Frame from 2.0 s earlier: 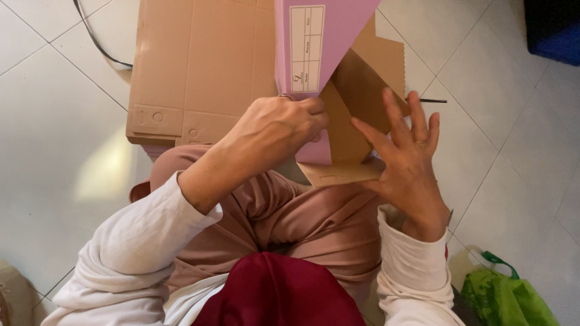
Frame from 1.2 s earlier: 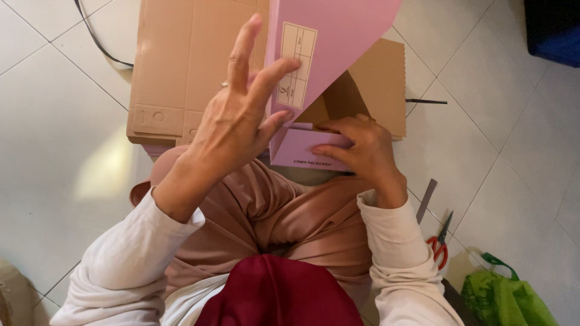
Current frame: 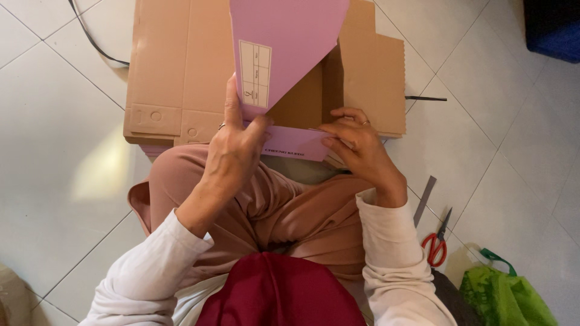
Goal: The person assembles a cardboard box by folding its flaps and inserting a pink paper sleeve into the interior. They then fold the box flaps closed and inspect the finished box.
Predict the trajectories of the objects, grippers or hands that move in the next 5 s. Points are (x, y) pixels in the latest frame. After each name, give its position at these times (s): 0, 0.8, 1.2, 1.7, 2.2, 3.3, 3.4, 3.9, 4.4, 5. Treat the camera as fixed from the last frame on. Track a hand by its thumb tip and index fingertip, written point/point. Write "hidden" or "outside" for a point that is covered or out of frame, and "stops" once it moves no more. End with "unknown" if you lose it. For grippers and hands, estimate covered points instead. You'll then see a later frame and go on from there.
pink cardboard box with brown interior: (295, 77) (239, 79) (250, 75) (256, 82) (258, 83) (243, 82) (240, 80) (237, 85) (232, 89) (221, 88)
left hand: (261, 129)/(265, 114) (314, 127)/(316, 122) (310, 133)/(312, 134) (299, 140)/(298, 143) (295, 138)/(294, 141) (307, 135)/(304, 135) (305, 137)/(302, 136) (306, 143)/(293, 142) (301, 144)/(295, 143) (296, 146)/(295, 142)
right hand: (325, 143)/(321, 129) (320, 129)/(322, 121) (320, 139)/(313, 140) (310, 144)/(302, 149) (305, 151)/(299, 152) (305, 154)/(301, 154) (305, 155)/(301, 154) (302, 160)/(302, 161) (303, 162)/(303, 162) (301, 157)/(299, 158)

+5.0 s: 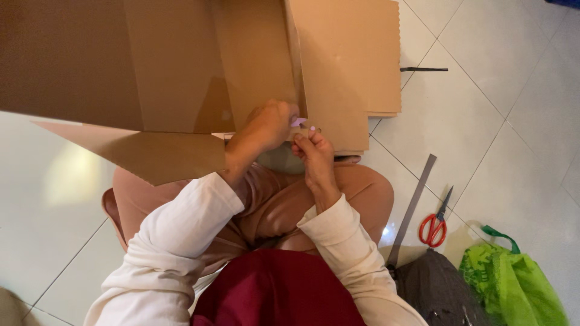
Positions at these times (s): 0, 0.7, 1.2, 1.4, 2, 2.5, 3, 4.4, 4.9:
pink cardboard box with brown interior: (208, 68) (210, 70) (210, 75) (207, 76) (206, 84) (204, 83) (200, 87) (216, 79) (230, 79)
left hand: (292, 125)/(292, 121) (290, 134)/(290, 125) (290, 131)/(288, 124) (291, 133)/(290, 118) (291, 130)/(291, 127) (294, 139)/(296, 123) (298, 137)/(293, 129) (296, 132)/(300, 124) (310, 150)/(318, 137)
right hand: (299, 136)/(297, 137) (291, 139)/(291, 141) (296, 140)/(297, 140) (297, 141)/(299, 142) (299, 142)/(300, 143) (296, 138)/(297, 137) (298, 134)/(303, 138) (317, 135)/(332, 138) (309, 125)/(309, 122)

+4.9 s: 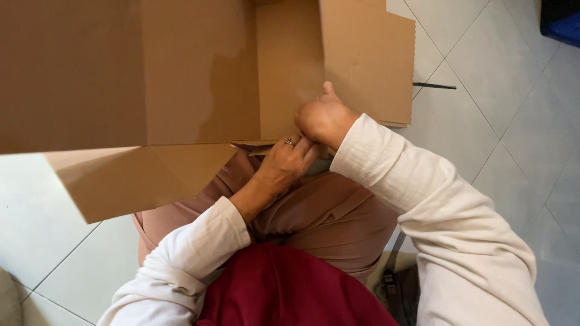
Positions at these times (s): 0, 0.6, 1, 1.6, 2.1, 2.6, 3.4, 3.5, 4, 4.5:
pink cardboard box with brown interior: (236, 77) (313, 96) (311, 96) (340, 100) (341, 96) (341, 96) (340, 96) (339, 94) (338, 92) (343, 84)
left hand: (309, 154)/(318, 142) (305, 181)/(309, 177) (293, 195)/(295, 193) (287, 195)/(291, 190) (288, 187)/(291, 185) (282, 190)/(283, 187) (285, 178)/(288, 174) (287, 174)/(290, 171) (289, 170)/(288, 170) (276, 143)/(262, 127)
right hand: (309, 129)/(309, 126) (311, 169)/(309, 164) (297, 185)/(298, 177) (295, 178)/(301, 177) (299, 177)/(299, 177) (299, 177)/(295, 176) (298, 174)/(294, 171) (304, 175)/(302, 171) (294, 179)/(300, 177) (294, 148)/(299, 139)

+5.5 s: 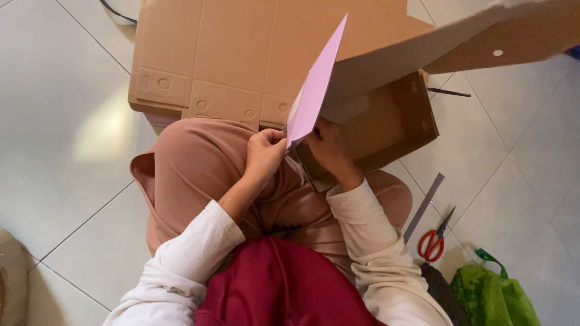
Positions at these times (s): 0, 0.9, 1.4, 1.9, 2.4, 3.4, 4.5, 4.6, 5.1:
pink cardboard box with brown interior: (362, 100) (383, 93) (375, 93) (378, 91) (381, 83) (371, 98) (363, 103) stops
left hand: (286, 140)/(288, 138) (306, 120)/(319, 108) (343, 127)/(361, 93) (330, 131)/(335, 128) (329, 149)/(331, 152) (337, 191)/(344, 181) (338, 195)/(353, 176) (336, 196)/(353, 175) (344, 193)/(354, 176)
right hand: (306, 128)/(306, 125) (340, 128)/(336, 111) (373, 168)/(356, 142) (362, 156)/(368, 134) (350, 163)/(359, 154) (335, 192)/(344, 198) (338, 194)/(346, 208) stops

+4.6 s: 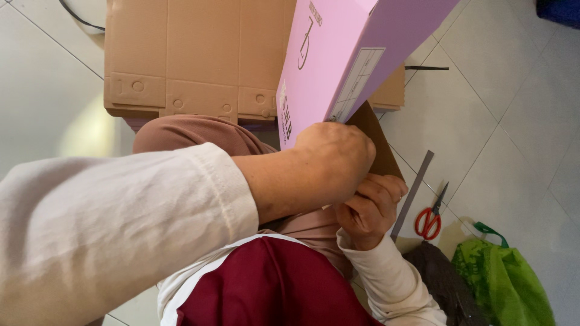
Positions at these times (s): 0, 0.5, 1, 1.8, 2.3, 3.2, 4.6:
pink cardboard box with brown interior: (349, 91) (345, 91) (345, 89) (338, 88) (342, 83) (338, 80) (335, 62)
left hand: (332, 185)/(347, 163) (340, 182)/(348, 165) (328, 195)/(346, 167) (346, 171)/(349, 158) (339, 179)/(346, 163) (348, 165)/(353, 147) (341, 149)/(352, 120)
right hand: (333, 183)/(343, 197) (330, 184)/(345, 195) (327, 190)/(346, 195) (332, 177)/(345, 186) (341, 163)/(349, 166) (347, 165)/(349, 164) (332, 139)/(341, 142)

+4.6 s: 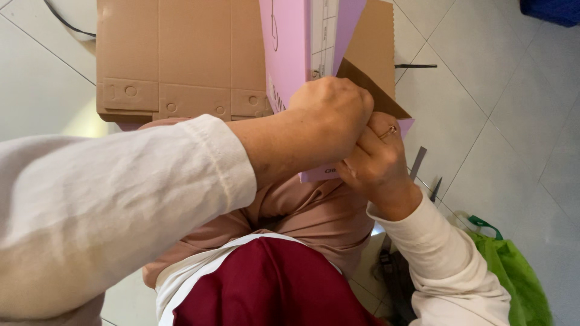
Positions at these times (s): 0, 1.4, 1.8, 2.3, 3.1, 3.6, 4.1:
pink cardboard box with brown interior: hidden (344, 105) (342, 106) (329, 95) (308, 75) (279, 55) (281, 52)
left hand: (336, 149)/(346, 120) (288, 201)/(294, 191) (284, 190)/(283, 184) (290, 182)/(288, 163) (246, 121)/(244, 111) (208, 69)/(222, 70) (303, 144)/(311, 128)
right hand: (326, 139)/(336, 142) (284, 158)/(275, 164) (283, 152)/(273, 157) (295, 190)/(291, 175) (285, 153)/(283, 134) (318, 122)/(322, 106) (370, 79)/(366, 68)

